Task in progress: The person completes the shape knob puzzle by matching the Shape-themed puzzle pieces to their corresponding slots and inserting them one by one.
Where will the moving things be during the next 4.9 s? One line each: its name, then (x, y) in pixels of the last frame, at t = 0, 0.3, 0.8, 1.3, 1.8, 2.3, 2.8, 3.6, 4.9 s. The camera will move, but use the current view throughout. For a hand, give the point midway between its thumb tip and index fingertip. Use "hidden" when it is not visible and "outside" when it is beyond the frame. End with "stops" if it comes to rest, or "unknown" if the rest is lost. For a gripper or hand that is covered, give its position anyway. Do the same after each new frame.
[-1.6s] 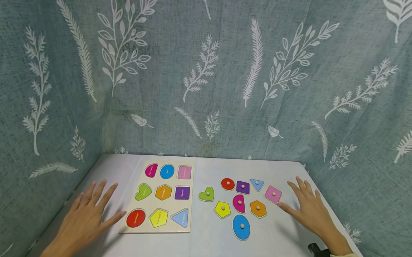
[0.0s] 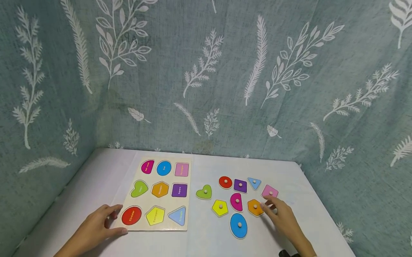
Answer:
light blue triangle puzzle piece: (254, 183) (254, 183) (254, 183) (254, 183) (254, 182) (254, 182) (252, 181) (242, 182) (217, 194)
right hand: (255, 200) (256, 193) (255, 182) (253, 181) (249, 183) (249, 182) (247, 180) (237, 181) (212, 195)

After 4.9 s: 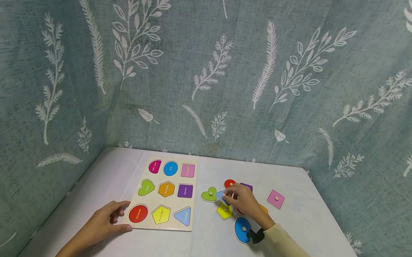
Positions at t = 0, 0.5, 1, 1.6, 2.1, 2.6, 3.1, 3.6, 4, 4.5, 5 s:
light blue triangle puzzle piece: (223, 196) (213, 200) (204, 205) (191, 212) (184, 215) stops
right hand: (218, 197) (209, 200) (198, 204) (187, 210) (181, 213) (178, 214) (177, 216) (177, 216) (178, 216) (194, 210) (213, 208)

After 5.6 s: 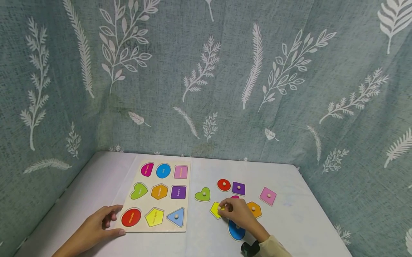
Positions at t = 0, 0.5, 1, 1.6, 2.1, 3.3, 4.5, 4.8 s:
yellow pentagon puzzle piece: (218, 210) (218, 210) (215, 209) (207, 207) (199, 209) (170, 213) (156, 215) (154, 216)
right hand: (213, 209) (213, 208) (210, 207) (203, 206) (194, 207) (166, 211) (152, 215) (150, 216)

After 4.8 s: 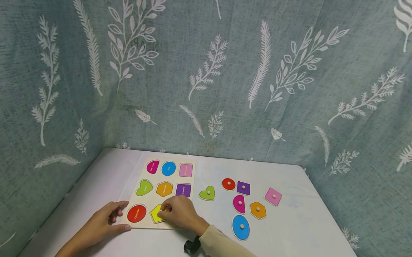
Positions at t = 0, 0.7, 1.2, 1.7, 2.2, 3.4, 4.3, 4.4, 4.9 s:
right hand: (155, 213) (156, 213) (156, 213) (169, 201) (193, 189) (224, 184) (222, 183) (221, 182) (217, 181)

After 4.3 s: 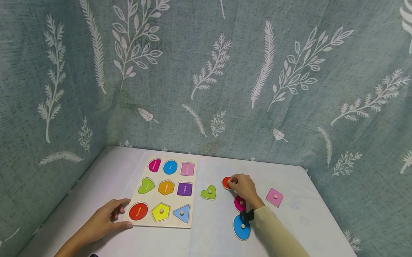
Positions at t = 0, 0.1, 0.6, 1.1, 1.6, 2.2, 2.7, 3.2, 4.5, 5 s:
red circle puzzle piece: (229, 183) (228, 183) (223, 181) (213, 182) (199, 185) (185, 189) (173, 195) (160, 199) (139, 209) (137, 211)
right hand: (223, 183) (223, 182) (218, 181) (208, 182) (195, 185) (181, 188) (170, 194) (156, 199) (135, 208) (134, 210)

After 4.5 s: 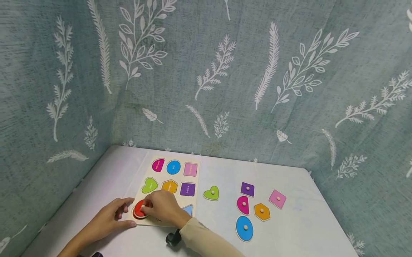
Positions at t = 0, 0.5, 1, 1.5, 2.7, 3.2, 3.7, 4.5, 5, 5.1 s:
right hand: (139, 208) (138, 209) (136, 209) (141, 205) (215, 184) (235, 184) (239, 187) stops

